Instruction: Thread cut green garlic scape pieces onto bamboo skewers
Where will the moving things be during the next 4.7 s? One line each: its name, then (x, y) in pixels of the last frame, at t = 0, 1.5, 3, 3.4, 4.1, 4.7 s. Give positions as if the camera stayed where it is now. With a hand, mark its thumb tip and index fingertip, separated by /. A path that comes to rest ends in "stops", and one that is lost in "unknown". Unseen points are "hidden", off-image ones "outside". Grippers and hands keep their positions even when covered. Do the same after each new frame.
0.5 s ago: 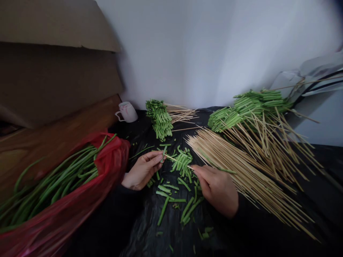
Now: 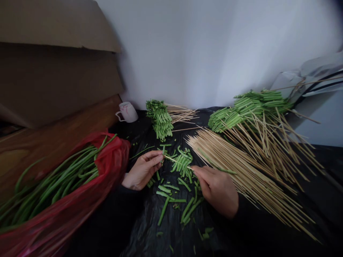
left hand: (164, 157)/(162, 153) (166, 161)/(164, 157) (158, 162)/(157, 162) (162, 155)/(161, 151) (164, 157)/(165, 152) (164, 157)/(165, 153)

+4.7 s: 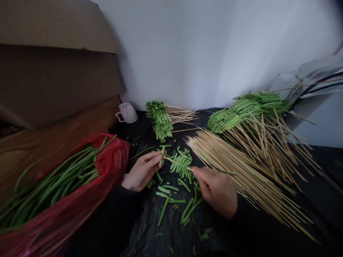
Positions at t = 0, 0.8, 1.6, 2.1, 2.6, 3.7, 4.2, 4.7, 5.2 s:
bamboo skewer with garlic scape pieces: (181, 165) (181, 165) (181, 165) (182, 166) (179, 165) (187, 153) (185, 156) (185, 157) (183, 159)
cut garlic scape piece: (162, 156) (163, 156) (165, 156) (166, 157) (171, 160) hidden hidden hidden hidden
left hand: (164, 157)/(165, 153) (165, 158)/(163, 154) (165, 159)/(164, 155) (166, 161)/(165, 158) (171, 164)/(170, 162) (163, 160)/(165, 158) (161, 153)/(165, 152) (163, 154)/(165, 148) (168, 153)/(168, 149)
right hand: (199, 175)/(189, 170) (199, 176)/(190, 171) (198, 176)/(189, 171) (199, 176)/(189, 171) (198, 176)/(188, 170) (204, 166)/(197, 161) (203, 168)/(195, 164) (203, 168)/(195, 164) (201, 170)/(193, 165)

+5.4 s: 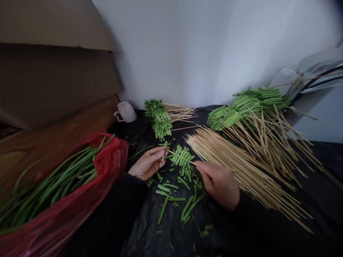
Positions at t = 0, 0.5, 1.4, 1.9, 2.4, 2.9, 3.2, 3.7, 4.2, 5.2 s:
cut garlic scape piece: (165, 151) (166, 152) (167, 152) (169, 154) (168, 153) (173, 157) (175, 153) hidden hidden hidden
left hand: (167, 153)/(168, 148) (168, 154)/(168, 149) (169, 154)/(168, 151) (170, 155)/(170, 153) (170, 155)/(168, 154) (175, 158)/(172, 159) (170, 152)/(170, 153) (155, 157)/(160, 154) (162, 151)/(161, 149) (166, 152)/(168, 149)

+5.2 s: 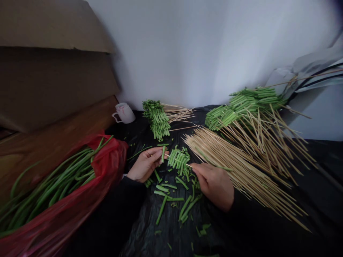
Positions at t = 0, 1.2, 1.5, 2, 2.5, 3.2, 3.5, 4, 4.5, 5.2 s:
left hand: (164, 153)/(166, 149) (168, 154)/(168, 150) (165, 151)/(165, 147) (166, 152)/(167, 148) (166, 152)/(167, 148) (168, 154)/(169, 150) (166, 154)/(165, 151) (167, 157)/(165, 155) (168, 159)/(167, 157) (155, 173)/(160, 171)

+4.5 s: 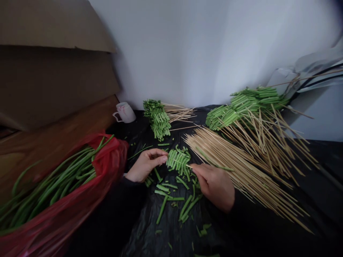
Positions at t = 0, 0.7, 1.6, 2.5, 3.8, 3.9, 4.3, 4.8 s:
cut garlic scape piece: (158, 175) (159, 172) (162, 153) (164, 155) hidden hidden hidden hidden
left hand: (168, 159)/(168, 156) (155, 173)/(160, 170) (163, 154)/(164, 150) (164, 155)/(163, 151) (147, 177)/(151, 177) (147, 178)/(153, 176) (147, 183)/(153, 178) (153, 177)/(154, 178)

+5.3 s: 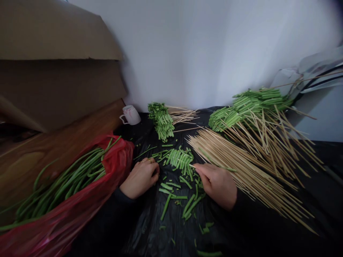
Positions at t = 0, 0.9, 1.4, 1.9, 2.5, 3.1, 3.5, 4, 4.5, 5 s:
bamboo skewer with garlic scape pieces: (180, 160) (183, 153) (182, 155) (181, 156) (181, 158) (181, 160) (181, 157) (180, 159) (181, 154) (184, 151)
cut garlic scape piece: hidden (165, 148) (166, 149) (168, 151) (168, 152) (170, 155) (169, 153) (169, 154) (171, 150) hidden
left hand: (156, 173)/(157, 177) (167, 150)/(167, 150) (168, 150)/(168, 146) (170, 153)/(168, 148) (170, 153)/(168, 149) (172, 156)/(170, 152) (169, 152)/(169, 151) (171, 155)/(169, 154) (170, 151)/(170, 153) (165, 157)/(164, 158)
right hand: (200, 171)/(192, 167) (202, 166)/(195, 162) (201, 166)/(195, 162) (200, 168)/(193, 165) (200, 169)/(192, 166) (200, 170)/(192, 167) (199, 169)/(192, 167) (199, 170)/(192, 168) (201, 167)/(193, 164) (203, 164)/(197, 160)

